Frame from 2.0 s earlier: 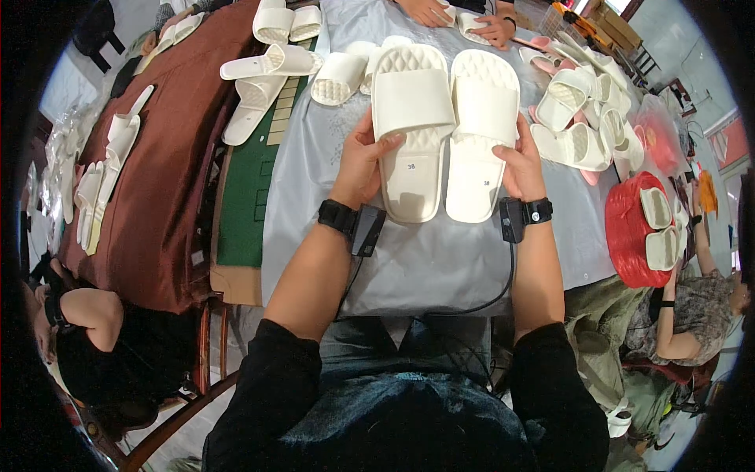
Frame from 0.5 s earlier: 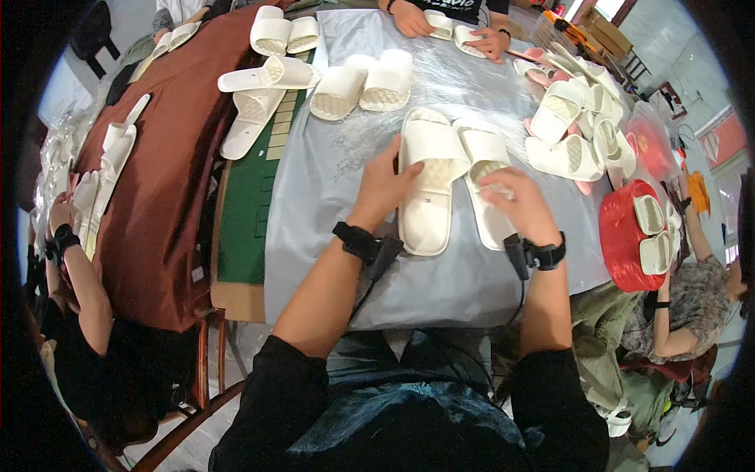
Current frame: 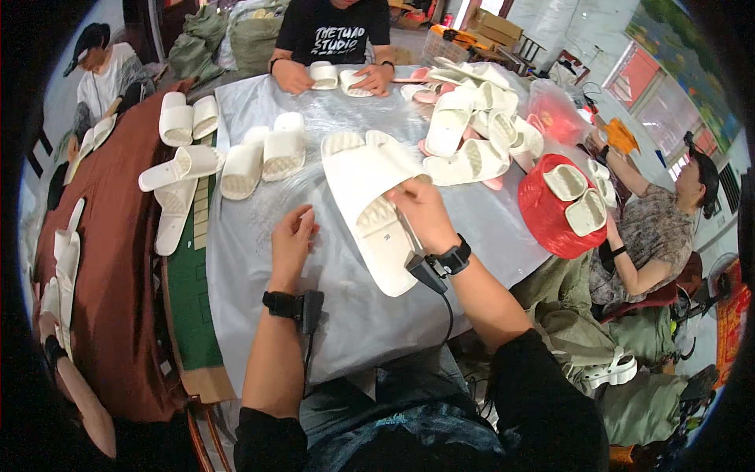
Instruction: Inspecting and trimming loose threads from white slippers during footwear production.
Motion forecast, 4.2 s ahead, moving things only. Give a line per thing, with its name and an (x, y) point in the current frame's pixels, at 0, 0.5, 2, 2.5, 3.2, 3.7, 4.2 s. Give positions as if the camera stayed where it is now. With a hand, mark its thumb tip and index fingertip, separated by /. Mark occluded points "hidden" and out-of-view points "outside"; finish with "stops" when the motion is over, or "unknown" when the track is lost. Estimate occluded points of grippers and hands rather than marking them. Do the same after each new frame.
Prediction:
white slipper, left foot, size 38: (370, 212) hidden (498, 188) (497, 186) (334, 202) stops
white slipper, right foot, size 38: (399, 165) hidden (446, 161) (445, 161) (391, 173) (402, 167) (403, 169)
left hand: (312, 216)/(310, 209) (312, 227)/(313, 217) (312, 228)/(313, 219) (313, 227)/(313, 217) (318, 212)/(321, 192) (329, 215)/(328, 192) (325, 218)/(324, 192)

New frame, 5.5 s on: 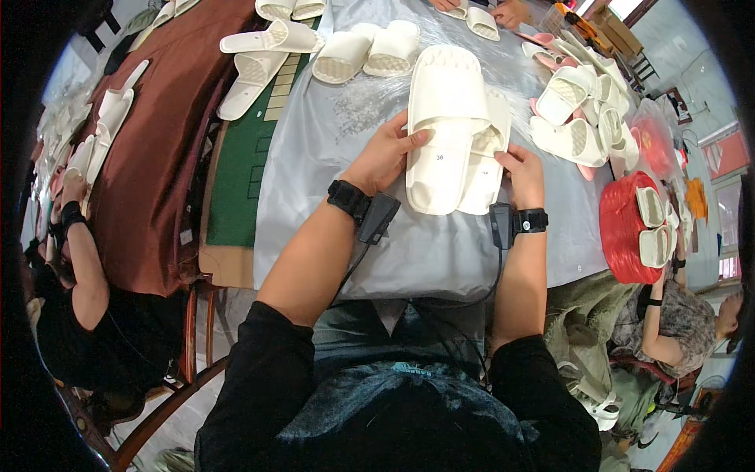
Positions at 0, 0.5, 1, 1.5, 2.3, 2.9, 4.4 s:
white slipper, right foot, size 38: (487, 151) (499, 137) (505, 123) (511, 119) (510, 119) (511, 119) (504, 126)
left hand: (433, 132)/(435, 114) (428, 126)/(429, 107) (425, 128)/(421, 107) (424, 129)/(425, 112) (421, 138)/(421, 112) (425, 133)/(422, 107) (428, 129)/(428, 106)
right hand: (497, 154)/(505, 142) (518, 144)/(518, 131) (515, 144)/(527, 124) (516, 144)/(531, 123) (517, 144)/(529, 125) (517, 145)/(529, 124) (514, 146)/(521, 124)

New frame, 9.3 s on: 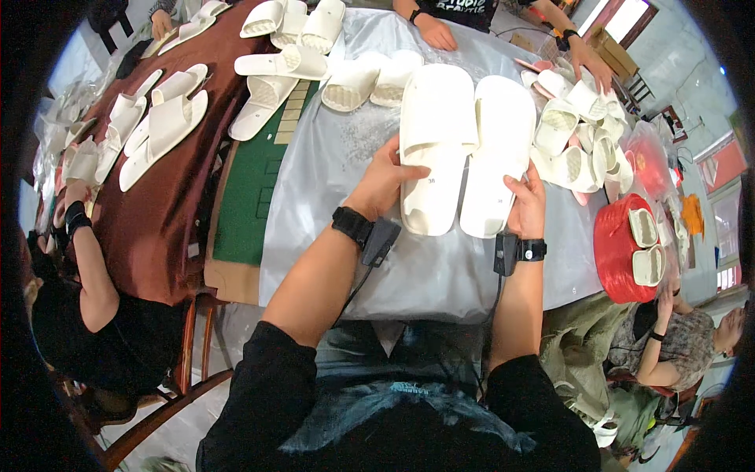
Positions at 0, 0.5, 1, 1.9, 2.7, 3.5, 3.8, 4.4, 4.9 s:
white slipper, left foot, size 38: (435, 149) (434, 148) (432, 148) (433, 146) (435, 149) (461, 209) (468, 216) (461, 217) (460, 216)
white slipper, right foot, size 38: (497, 156) (496, 155) (496, 155) (496, 154) (496, 159) (518, 223) stops
left hand: (430, 172)/(427, 136) (427, 173)/(425, 136) (426, 174)/(423, 138) (426, 172)/(423, 138) (429, 174)/(426, 140) (450, 232)/(460, 208) (457, 226)/(460, 209) (439, 209)/(424, 209) (439, 214)/(426, 208)
right hand: (507, 179)/(515, 151) (504, 178)/(513, 150) (504, 177)/(512, 151) (504, 178)/(513, 150) (503, 178)/(512, 152) (526, 232)/(536, 210) (536, 251)/(553, 232) (466, 293)/(500, 257) (470, 287)/(508, 254)

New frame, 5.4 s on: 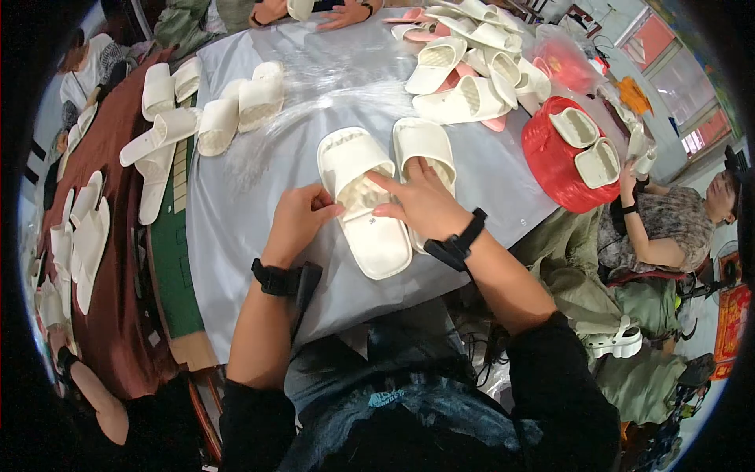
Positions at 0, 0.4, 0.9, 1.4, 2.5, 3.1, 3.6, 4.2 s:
white slipper, left foot, size 38: (363, 201) (369, 193) (461, 134) (572, 138) (615, 181) (610, 175) (565, 136) (571, 135)
white slipper, right foot, size 38: (425, 171) (433, 160) (554, 113) (637, 143) (655, 191) (650, 181) (604, 145) (603, 158)
left hand: (338, 208)/(327, 209) (329, 201)/(324, 202) (314, 193)/(313, 197) (312, 191)/(310, 196) (314, 191)/(313, 197) (316, 193)/(316, 197) stops
right hand: (379, 212)/(376, 176) (378, 201)/(396, 177) (478, 165)/(500, 140) (584, 158)/(603, 148) (624, 185)/(634, 182) (620, 177)/(629, 171) (579, 138)/(586, 124) (594, 166)/(599, 153)

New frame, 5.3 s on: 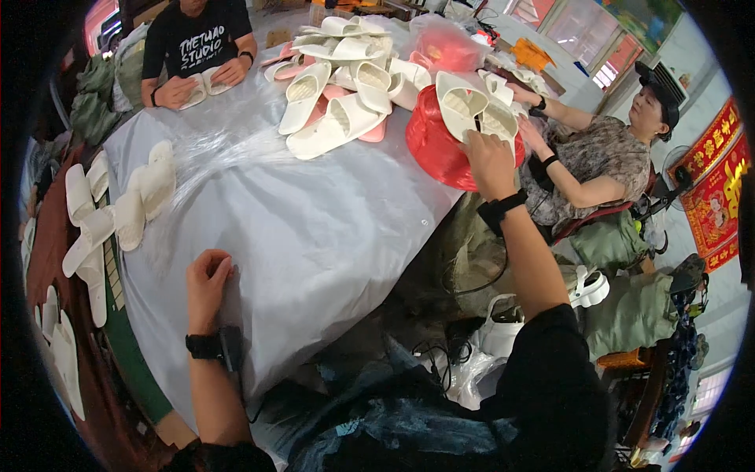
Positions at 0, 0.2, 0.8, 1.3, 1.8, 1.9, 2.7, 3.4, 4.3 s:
white slipper, second pair, left foot: hidden hidden hidden hidden hidden hidden hidden (258, 232) (181, 297)
left hand: (226, 258)/(228, 260) (223, 263)/(224, 266) (225, 260)/(227, 261) (244, 256)/(243, 247) (104, 347)/(87, 329) unknown
right hand: (464, 148)/(471, 140) (454, 154)/(464, 147) (454, 154)/(465, 146) (380, 166)/(378, 145) (232, 209)/(227, 197) (232, 213)/(230, 201) (233, 213)/(230, 208) (254, 174)/(245, 178) (237, 192)/(236, 183)

